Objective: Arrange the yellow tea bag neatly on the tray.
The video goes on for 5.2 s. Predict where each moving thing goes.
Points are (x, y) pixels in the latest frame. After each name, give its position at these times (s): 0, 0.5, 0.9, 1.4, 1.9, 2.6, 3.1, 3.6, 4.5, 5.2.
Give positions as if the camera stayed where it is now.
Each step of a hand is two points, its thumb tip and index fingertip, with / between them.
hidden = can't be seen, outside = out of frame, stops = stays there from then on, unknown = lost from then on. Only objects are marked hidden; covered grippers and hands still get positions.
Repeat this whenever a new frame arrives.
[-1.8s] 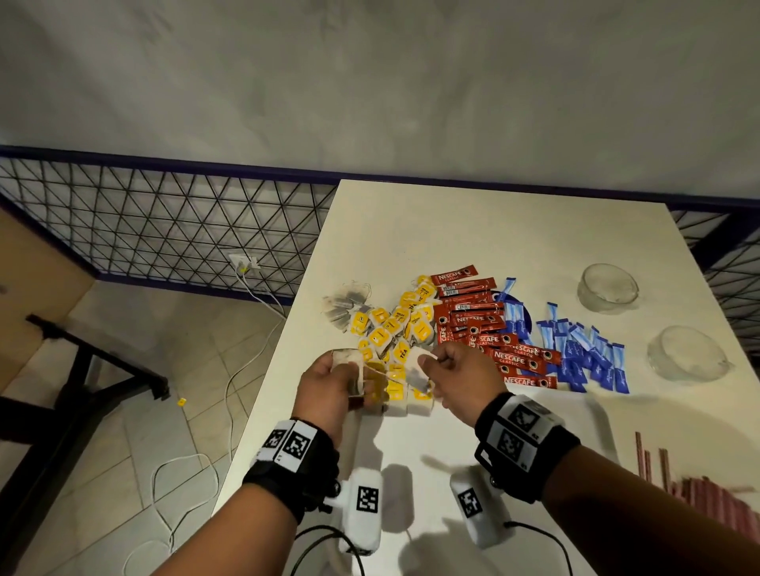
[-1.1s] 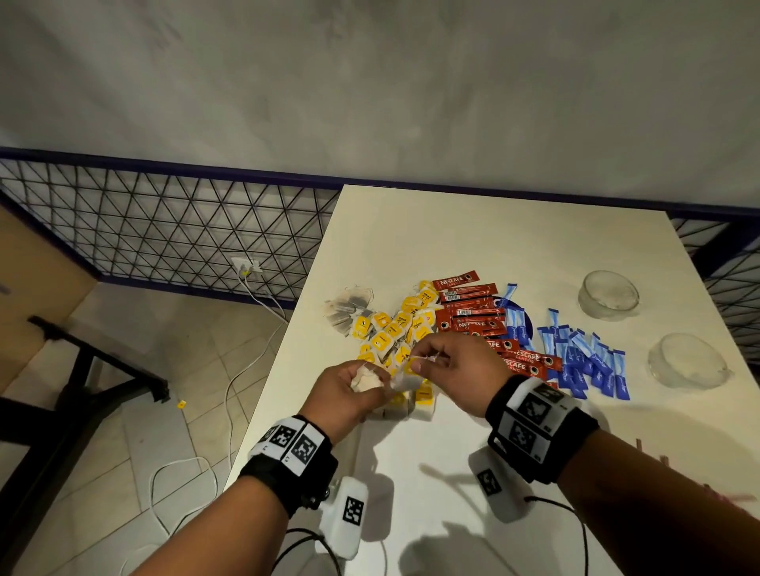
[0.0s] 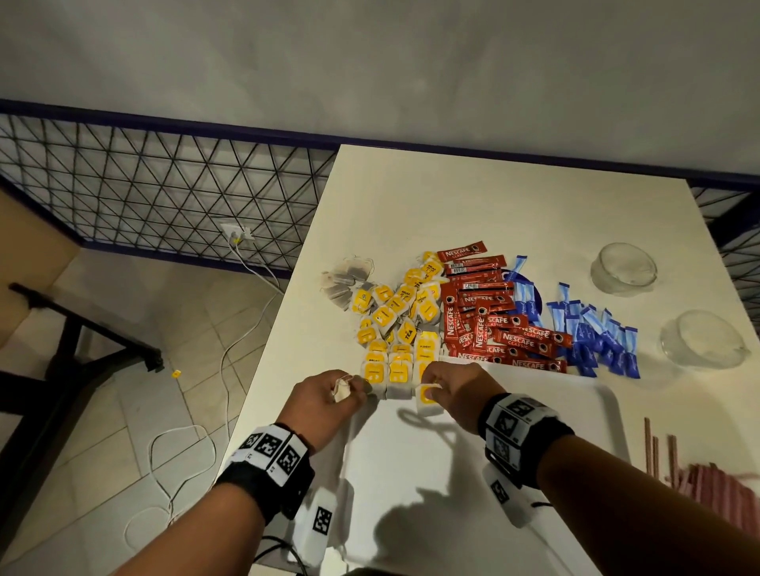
yellow-tagged tea bag: hidden hidden hidden hidden (382, 368) (382, 367) (383, 366) (393, 394) (402, 385) (399, 388)
yellow-tagged tea bag: (342, 390) (340, 393) (341, 393) (365, 379) (371, 370) hidden hidden hidden hidden (364, 364)
left hand: (362, 395)/(367, 392) (361, 396)/(361, 395) (365, 400)/(364, 396) (367, 392)/(380, 357) (361, 355)/(372, 353) (397, 369)/(393, 377) (392, 372)/(386, 370) (388, 400)/(371, 407) (394, 383)/(379, 390) (365, 373)/(362, 383)
right hand: (426, 388)/(427, 390) (424, 384)/(430, 379) (421, 385)/(433, 373) (385, 365)/(377, 363) (381, 359)/(391, 365) (390, 350)/(385, 363) (386, 357)/(380, 350) (401, 381)/(400, 385) (406, 368)/(419, 372) (370, 355)/(375, 357)

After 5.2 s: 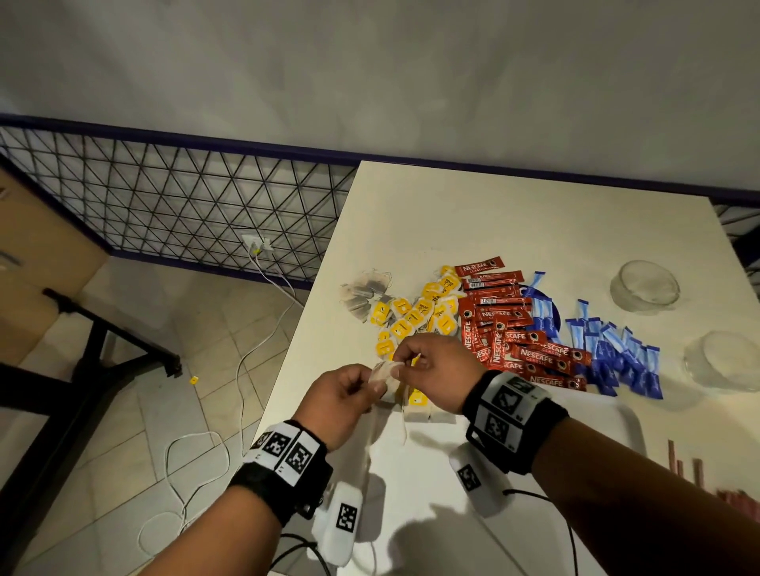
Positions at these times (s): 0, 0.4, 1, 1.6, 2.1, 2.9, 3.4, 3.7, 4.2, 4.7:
yellow-tagged tea bag: (384, 376) (378, 370) (385, 391) (390, 397) (391, 399) (388, 402) (388, 402) (388, 402) hidden hidden
bunch of yellow tea bags: hidden hidden hidden hidden (407, 324) hidden hidden hidden (462, 413) (383, 384)
yellow-tagged tea bag: hidden hidden hidden hidden hidden hidden hidden hidden (487, 441) (485, 418)
left hand: (385, 385)/(382, 395) (387, 374)/(382, 371) (383, 397)/(369, 412) (389, 402)/(375, 406) (384, 393)/(378, 396) unknown
right hand: (390, 367)/(395, 369) (380, 366)/(388, 366) (420, 371)/(418, 367) (411, 412)/(423, 401) (420, 415)/(423, 401) unknown

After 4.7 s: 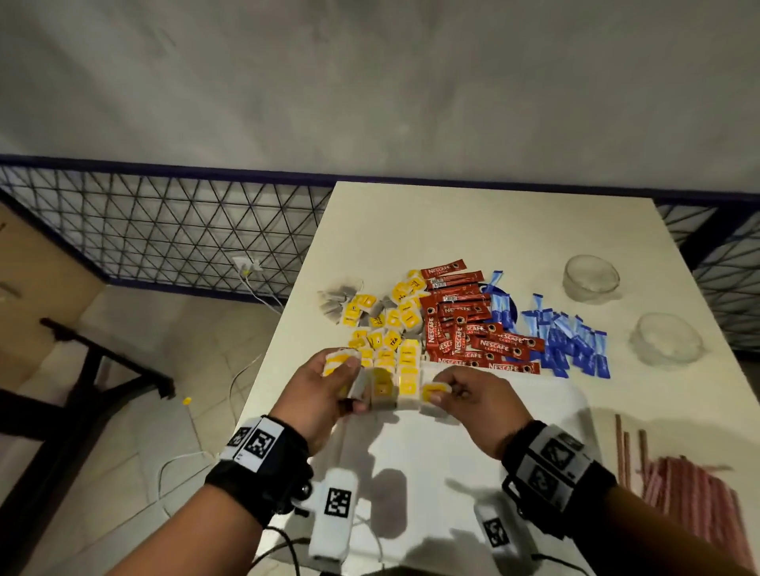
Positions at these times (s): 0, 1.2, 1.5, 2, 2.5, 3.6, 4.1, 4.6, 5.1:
bunch of yellow tea bags: (342, 367) (297, 412) (321, 413) (335, 407) (312, 387) hidden hidden (354, 395) (343, 398)
yellow-tagged tea bag: (435, 394) (409, 399) (408, 401) stops
yellow-tagged tea bag: hidden hidden hidden (356, 414) (378, 388) (388, 411) stops
left hand: (355, 357)/(360, 355) (312, 406)/(315, 404) (305, 373)/(338, 396) (323, 361)/(361, 385) (324, 379)/(324, 370) (375, 404)/(374, 407) (369, 402)/(369, 409) (340, 347)/(380, 382) (320, 341)/(375, 372)
right hand: (429, 397)/(433, 398) (411, 393)/(418, 394) (363, 385)/(366, 379) (344, 414)/(336, 402) (361, 386)/(358, 376) (408, 404)/(419, 408) (406, 398)/(419, 409) (391, 376)/(395, 375) (359, 379)/(346, 366)

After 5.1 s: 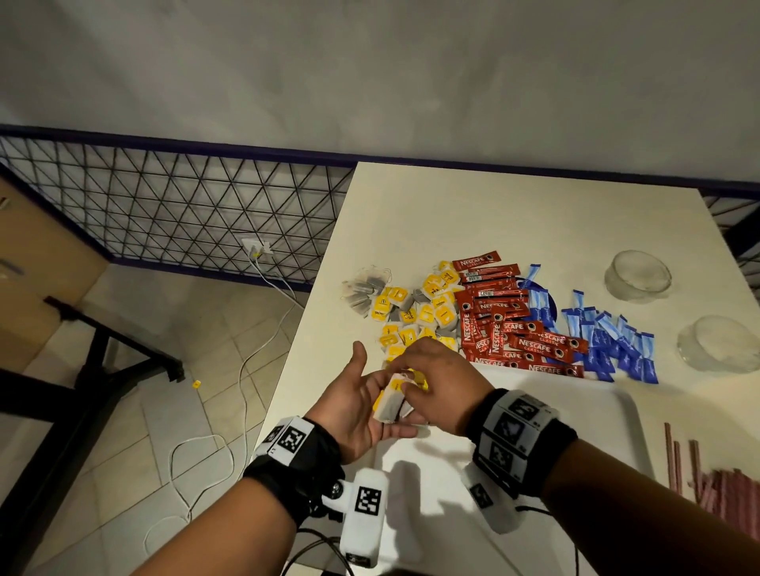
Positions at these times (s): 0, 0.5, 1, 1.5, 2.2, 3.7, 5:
bunch of yellow tea bags: (386, 404) (359, 379) hidden hidden hidden hidden hidden
yellow-tagged tea bag: (400, 387) (397, 373) (384, 396) (392, 400) hidden hidden (391, 405)
yellow-tagged tea bag: hidden hidden hidden hidden (377, 398) (448, 374) (443, 412)
left hand: (360, 343)/(420, 378) (397, 382)/(391, 368) (380, 399)/(364, 415) (387, 405)/(374, 414) (361, 352)/(388, 384) (445, 382)/(432, 397) (374, 426)/(370, 427)
right hand: (402, 383)/(387, 368) (400, 371)/(402, 368) (427, 390)/(425, 390) (408, 410)/(414, 398) (409, 384)/(410, 389) (449, 385)/(457, 386) (445, 416)/(456, 416)

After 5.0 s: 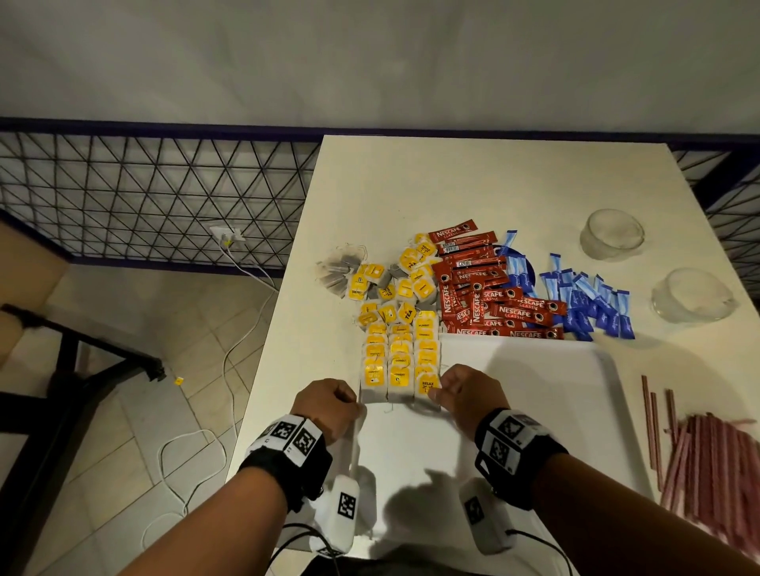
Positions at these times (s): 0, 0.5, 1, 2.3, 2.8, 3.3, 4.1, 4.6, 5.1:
bunch of yellow tea bags: (348, 276) (348, 276) (348, 276) hidden hidden hidden (370, 362) (359, 428) (346, 433)
yellow-tagged tea bag: hidden hidden hidden hidden hidden hidden (457, 336) (444, 348) (398, 365)
right hand: (429, 389)/(441, 388) (417, 402)/(426, 386) (417, 408)/(422, 389) unknown

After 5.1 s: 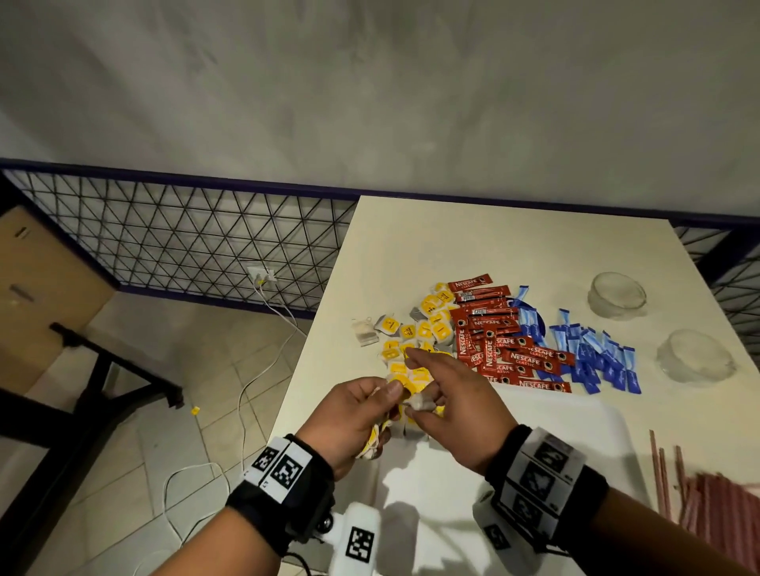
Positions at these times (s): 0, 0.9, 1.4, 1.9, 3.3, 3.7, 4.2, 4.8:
bunch of yellow tea bags: (373, 437) (396, 401) (393, 409) (397, 407) (382, 443) (376, 438) (356, 429) (368, 414)
yellow-tagged tea bag: (419, 386) (426, 396) (417, 430) (421, 427) hidden hidden (415, 425) (415, 425)
yellow-tagged tea bag: hidden hidden hidden hidden (384, 431) (378, 420) (395, 407) (390, 408)
left hand: (405, 384)/(397, 404) (426, 402)/(412, 411) (416, 431)/(411, 433) (408, 423)/(411, 426) (358, 375)/(404, 406) (349, 376)/(384, 399) (359, 386)/(358, 403) (390, 413)/(376, 429)
right hand: (408, 408)/(397, 349) (434, 403)/(440, 400) (450, 434)/(457, 441) (438, 434)/(458, 444) (406, 417)/(411, 416) (384, 432)/(380, 400) (404, 397)/(402, 401) (407, 390)/(410, 389)

